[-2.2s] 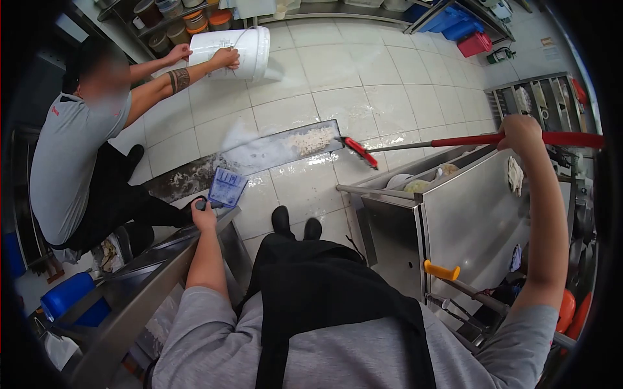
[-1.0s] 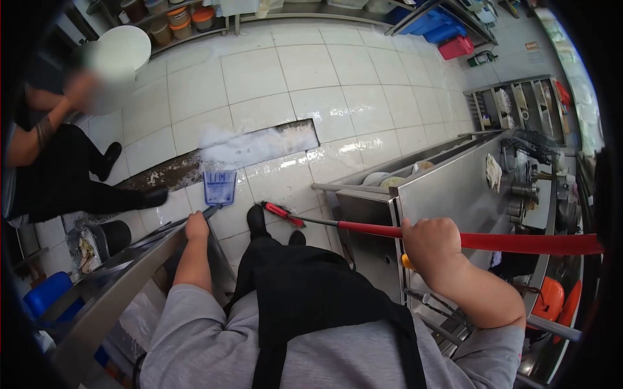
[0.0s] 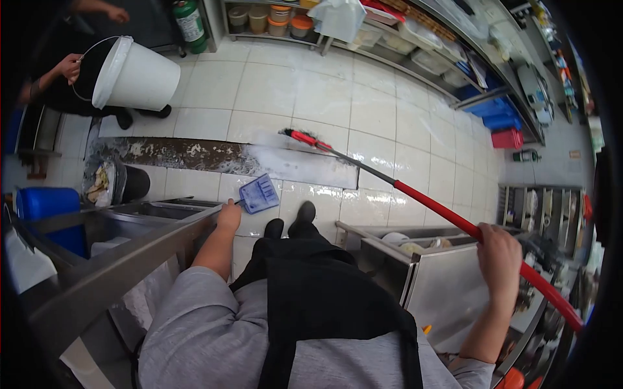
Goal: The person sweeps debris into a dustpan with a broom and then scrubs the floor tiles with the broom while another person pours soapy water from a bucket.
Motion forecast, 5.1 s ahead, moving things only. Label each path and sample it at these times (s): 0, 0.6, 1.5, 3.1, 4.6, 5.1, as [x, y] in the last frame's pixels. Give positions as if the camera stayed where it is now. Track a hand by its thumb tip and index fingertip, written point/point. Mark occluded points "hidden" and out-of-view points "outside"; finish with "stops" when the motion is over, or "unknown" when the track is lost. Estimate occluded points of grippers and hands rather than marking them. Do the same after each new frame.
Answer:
red-handled broom: [419, 196] [434, 149] [393, 95] [397, 12] [420, 17] [409, 9]
left hand: [236, 211]/[235, 211] [393, 159]/[400, 130] [355, 97]/[343, 96] [392, 42]/[388, 40] [415, 49]/[415, 48] [403, 47]/[402, 45]
right hand: [482, 242]/[483, 229] [538, 213]/[541, 200] [483, 125]/[486, 131] outside unknown

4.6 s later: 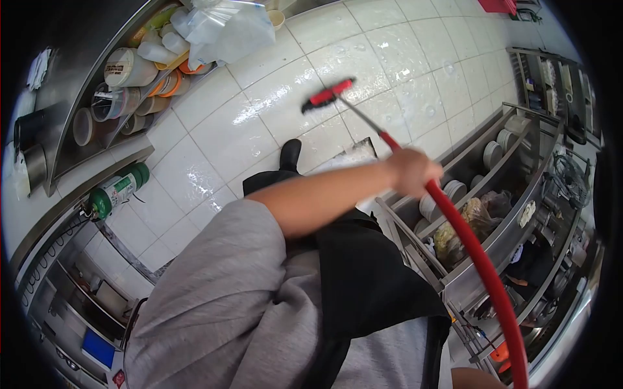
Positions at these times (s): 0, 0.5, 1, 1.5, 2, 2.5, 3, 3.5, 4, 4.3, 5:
red-handled broom: [435, 193] [407, 171] [485, 177] [500, 97] [532, 97] [549, 100] [546, 113] [526, 111] [520, 176] [504, 213] [479, 218]
left hand: [418, 172]/[419, 165] [396, 152]/[393, 151] [456, 173]/[453, 162] [469, 78]/[476, 78] [506, 97]/[501, 90] [531, 118]/[528, 112] [524, 125]/[521, 117] [500, 117]/[500, 108] [489, 177]/[489, 173] [471, 211]/[476, 205] [457, 207]/[464, 210]

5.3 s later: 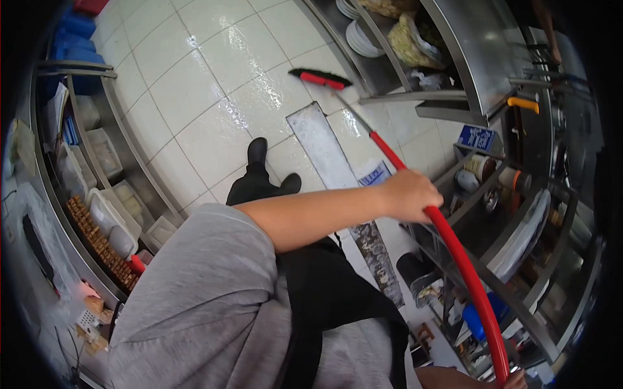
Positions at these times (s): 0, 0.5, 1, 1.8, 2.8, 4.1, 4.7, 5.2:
red-handled broom: [433, 214] [398, 118] [377, 93] [244, 113] [177, 276] [180, 326] [85, 207] [46, 141]
left hand: [427, 214]/[425, 201] [394, 121]/[395, 118] [366, 89]/[367, 86] [284, 89]/[272, 95] [216, 210]/[210, 217] [200, 267]/[199, 275] [107, 172]/[102, 180] [83, 106]/[79, 109]

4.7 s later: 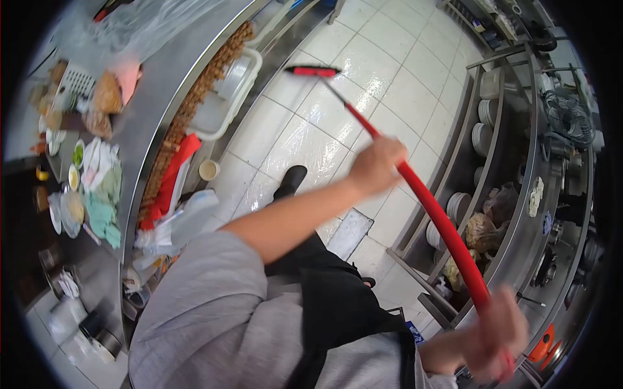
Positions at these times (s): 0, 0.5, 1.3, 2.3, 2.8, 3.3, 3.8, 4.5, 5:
red-handled broom: [407, 173] [415, 49] [460, 48] [479, 85] [476, 92] [512, 183] [534, 193] [537, 206] [535, 196]
left hand: [405, 169]/[397, 162] [405, 72]/[404, 69] [456, 74]/[449, 65] [464, 116]/[456, 105] [454, 105]/[455, 101] [482, 191]/[484, 189] [512, 202]/[515, 200] [519, 217]/[519, 215] [516, 206]/[517, 203]
right hand: [495, 337]/[489, 332] [523, 102]/[508, 117] [577, 118]/[564, 133] unknown

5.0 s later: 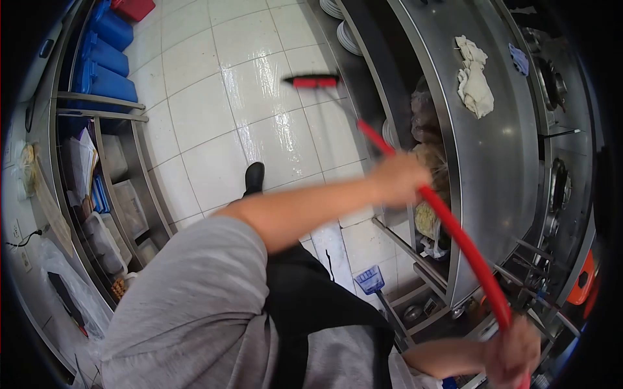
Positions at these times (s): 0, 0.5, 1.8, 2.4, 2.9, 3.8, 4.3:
red-handled broom: [428, 194] [379, 112] [403, 326] [384, 325] [197, 55] [65, 58] [62, 68]
left hand: [415, 196]/[415, 188] [381, 118]/[377, 111] [393, 312]/[393, 305] [383, 301]/[382, 293] [241, 66]/[236, 62] [110, 41]/[105, 51] [101, 50]/[98, 56]
right hand: [520, 375]/[506, 365] [488, 260]/[471, 261] unknown

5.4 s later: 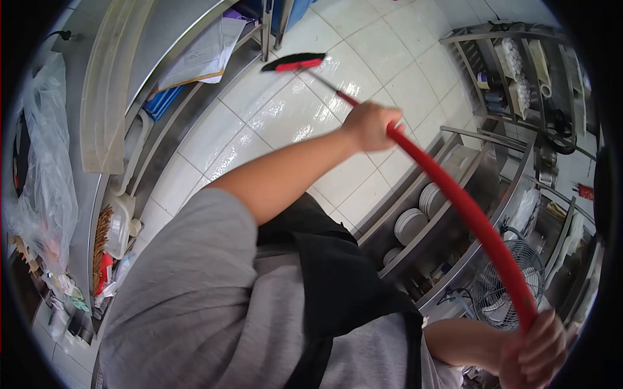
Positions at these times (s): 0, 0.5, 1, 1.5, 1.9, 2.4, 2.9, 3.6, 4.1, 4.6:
red-handled broom: [398, 137] [443, 154] [491, 48] [495, 26] [500, 18] [502, 6] [514, 14] [526, 42] [519, 50] [523, 83]
left hand: [401, 129]/[386, 128] [428, 150]/[415, 152] [470, 57]/[463, 55] [475, 38]/[473, 36] [484, 32]/[479, 30] [490, 22]/[486, 19] [504, 36]/[500, 31] [511, 65]/[506, 58] [495, 63]/[494, 59] [495, 92]/[496, 93]

